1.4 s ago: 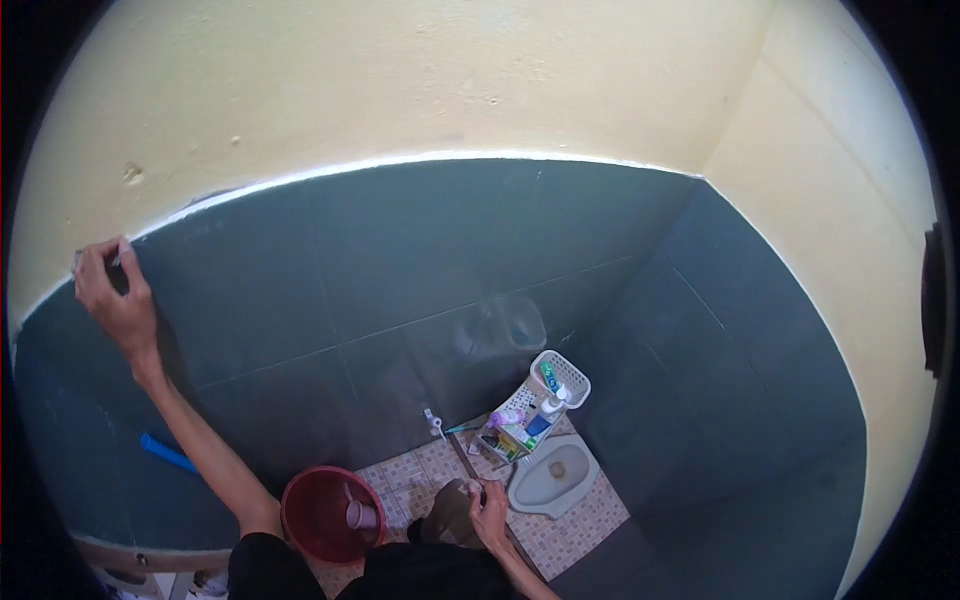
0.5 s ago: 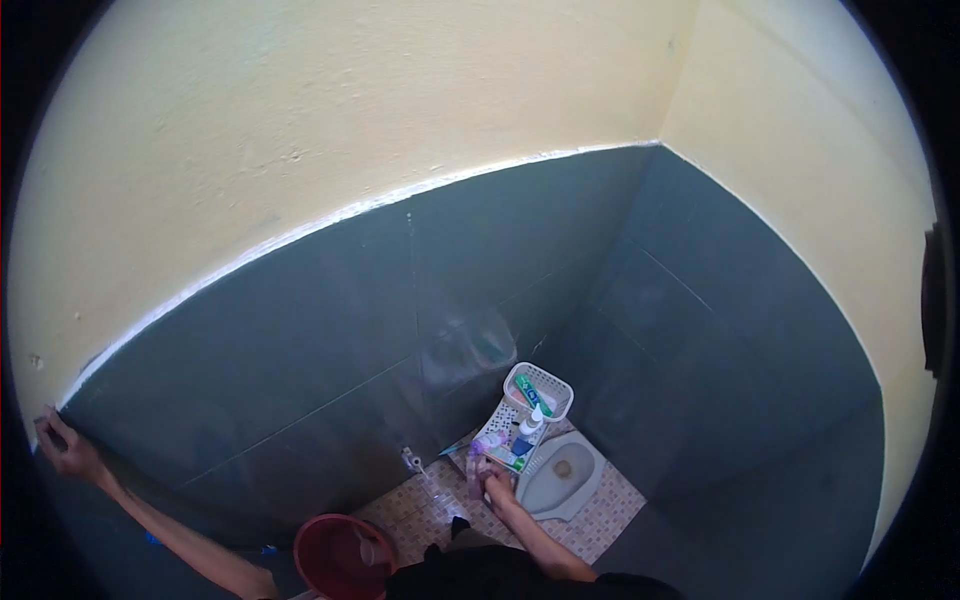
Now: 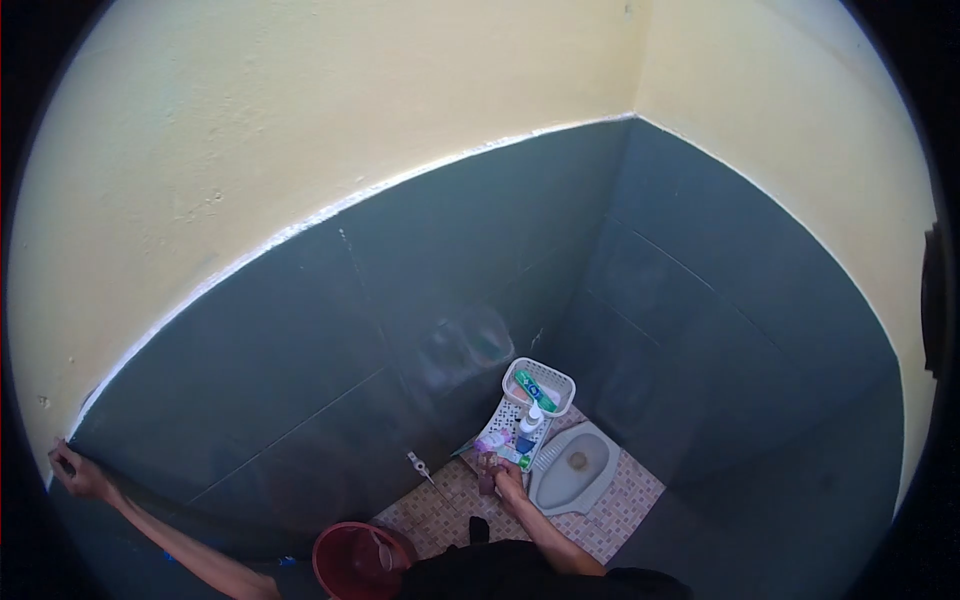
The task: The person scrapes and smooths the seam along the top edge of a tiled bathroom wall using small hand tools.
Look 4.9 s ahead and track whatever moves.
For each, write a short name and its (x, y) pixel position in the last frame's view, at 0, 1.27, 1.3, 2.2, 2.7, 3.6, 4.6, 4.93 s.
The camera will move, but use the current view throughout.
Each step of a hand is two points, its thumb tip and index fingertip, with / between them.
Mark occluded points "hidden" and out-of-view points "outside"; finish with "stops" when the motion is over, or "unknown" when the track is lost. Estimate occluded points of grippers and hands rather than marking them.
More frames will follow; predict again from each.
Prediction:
folded sandpaper piece: (487, 474) (477, 145) (478, 144) (481, 144) (484, 141) (466, 148) (461, 151) (473, 145)
right hand: (491, 466)/(484, 459) (502, 153)/(474, 134) (505, 151)/(476, 133) (505, 154)/(483, 132) (512, 153)/(488, 128) (501, 156)/(472, 133) stops

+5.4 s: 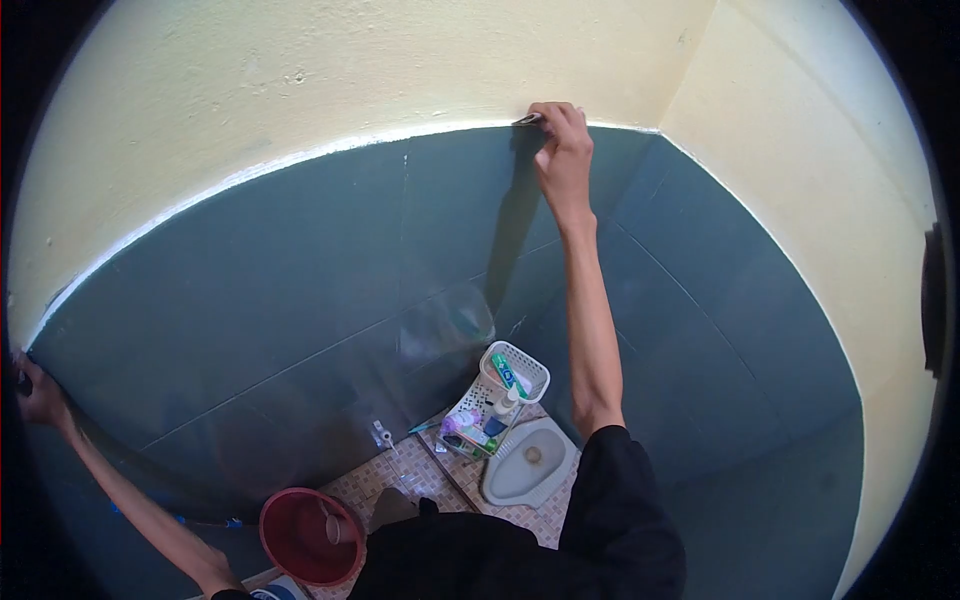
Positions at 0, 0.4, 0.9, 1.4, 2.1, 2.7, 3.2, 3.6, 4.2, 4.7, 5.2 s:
folded sandpaper piece: (528, 120) (537, 119) (536, 119) (524, 119) (525, 122) (566, 121) (551, 125) (550, 123) (510, 125) (505, 126) (501, 126)
right hand: (550, 140)/(532, 111) (556, 142)/(541, 111) (560, 135)/(545, 108) (547, 138)/(529, 112) (557, 142)/(536, 113) (583, 140)/(574, 116) (571, 147)/(557, 120) (561, 145)/(548, 119) (535, 146)/(518, 120) stops

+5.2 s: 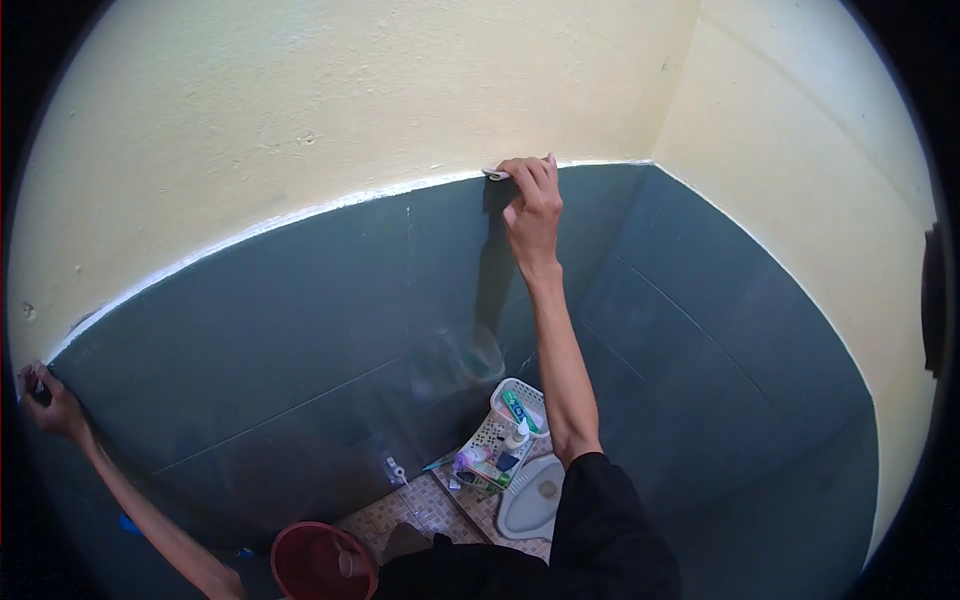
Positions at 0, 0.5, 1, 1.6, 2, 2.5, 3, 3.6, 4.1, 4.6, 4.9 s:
folded sandpaper piece: (497, 174) (476, 176) (449, 179) (428, 181) (430, 181) (431, 180) (432, 179) (432, 180) (433, 179) (397, 187) (394, 186)
right hand: (523, 189)/(510, 167) (509, 189)/(491, 166) (491, 189)/(466, 167) (456, 197)/(432, 173) (457, 198)/(433, 176) (458, 200)/(436, 175) (457, 201)/(436, 174) (455, 200)/(437, 174) (454, 200)/(436, 174) (426, 200)/(403, 175) (422, 205)/(401, 178)

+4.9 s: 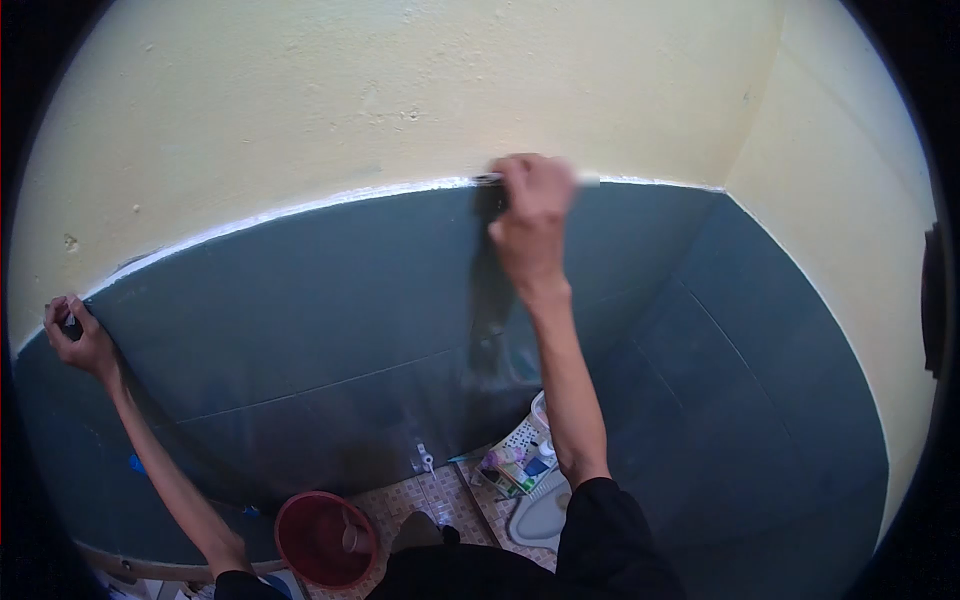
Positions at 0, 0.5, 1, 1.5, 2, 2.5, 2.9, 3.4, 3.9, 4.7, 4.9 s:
folded sandpaper piece: (490, 177) (354, 199) (499, 178) (598, 177) (614, 180) (506, 187) (651, 183) (549, 184) (658, 183) (591, 179) (612, 178)
right hand: (515, 200)/(499, 170) (373, 205)/(358, 193) (521, 200)/(506, 175) (614, 196)/(606, 172) (629, 203)/(620, 175) (536, 198)/(516, 182) (658, 204)/(654, 179) (581, 202)/(563, 178) (666, 204)/(660, 179) (608, 197)/(594, 178) (629, 199)/(620, 176)

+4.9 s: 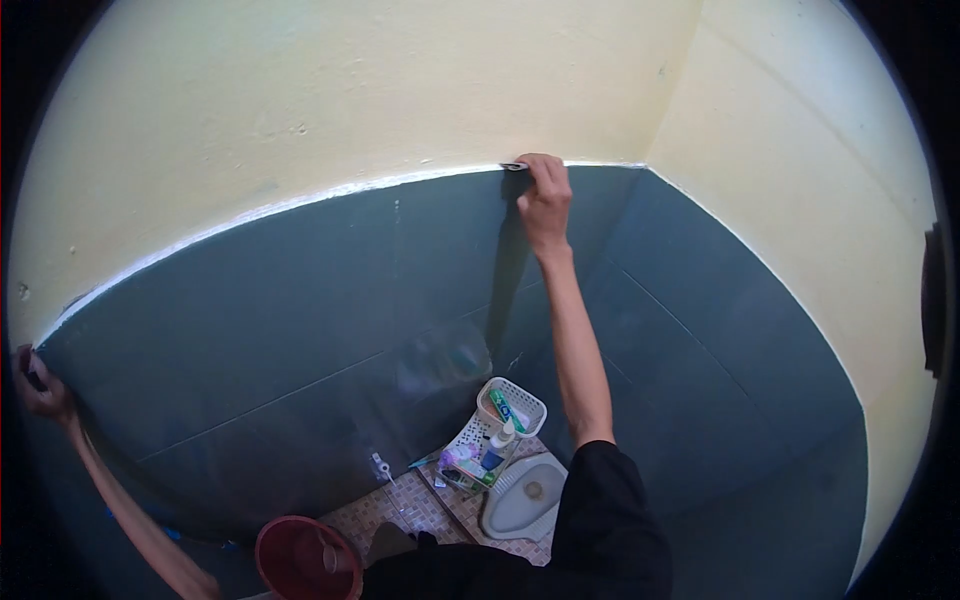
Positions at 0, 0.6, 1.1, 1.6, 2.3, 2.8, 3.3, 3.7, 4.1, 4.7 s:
folded sandpaper piece: (514, 165) (514, 166) (519, 183) (547, 166) (458, 181) (424, 187) (391, 191) (363, 198) (386, 187) (324, 212)
worn folded sandpaper piece: (34, 366) hidden hidden hidden hidden hidden hidden (252, 382) (158, 317) (145, 390)
right hand: (534, 184)/(522, 162) (539, 183)/(525, 162) (543, 198)/(528, 178) (557, 183)/(546, 159) (473, 188)/(457, 169) (445, 192)/(420, 173) (411, 200)/(386, 174) (388, 205)/(358, 180) (407, 205)/(381, 175) (348, 225)/(319, 189)

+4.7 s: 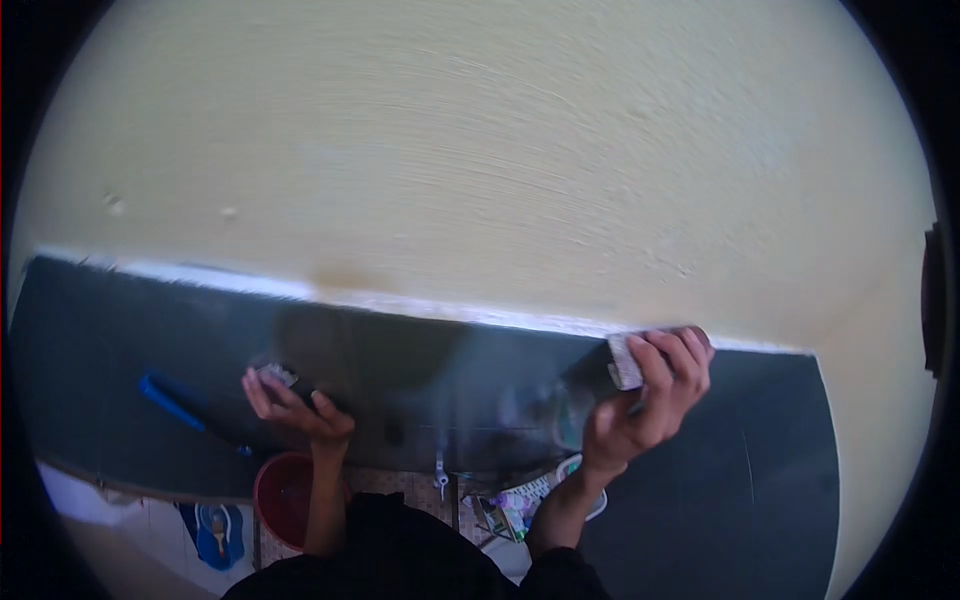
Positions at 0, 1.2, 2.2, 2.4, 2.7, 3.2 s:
folded sandpaper piece: (631, 357) (660, 366) (672, 348) (676, 362) (642, 365) (645, 348)
worn folded sandpaper piece: (276, 375) (291, 384) stops
left hand: (319, 392)/(267, 368) (318, 402)/(284, 375) stops
right hand: (643, 379)/(647, 337) (677, 380)/(672, 346) (672, 378)/(676, 342) (683, 380)/(682, 348) (650, 383)/(644, 350) (652, 378)/(656, 340)

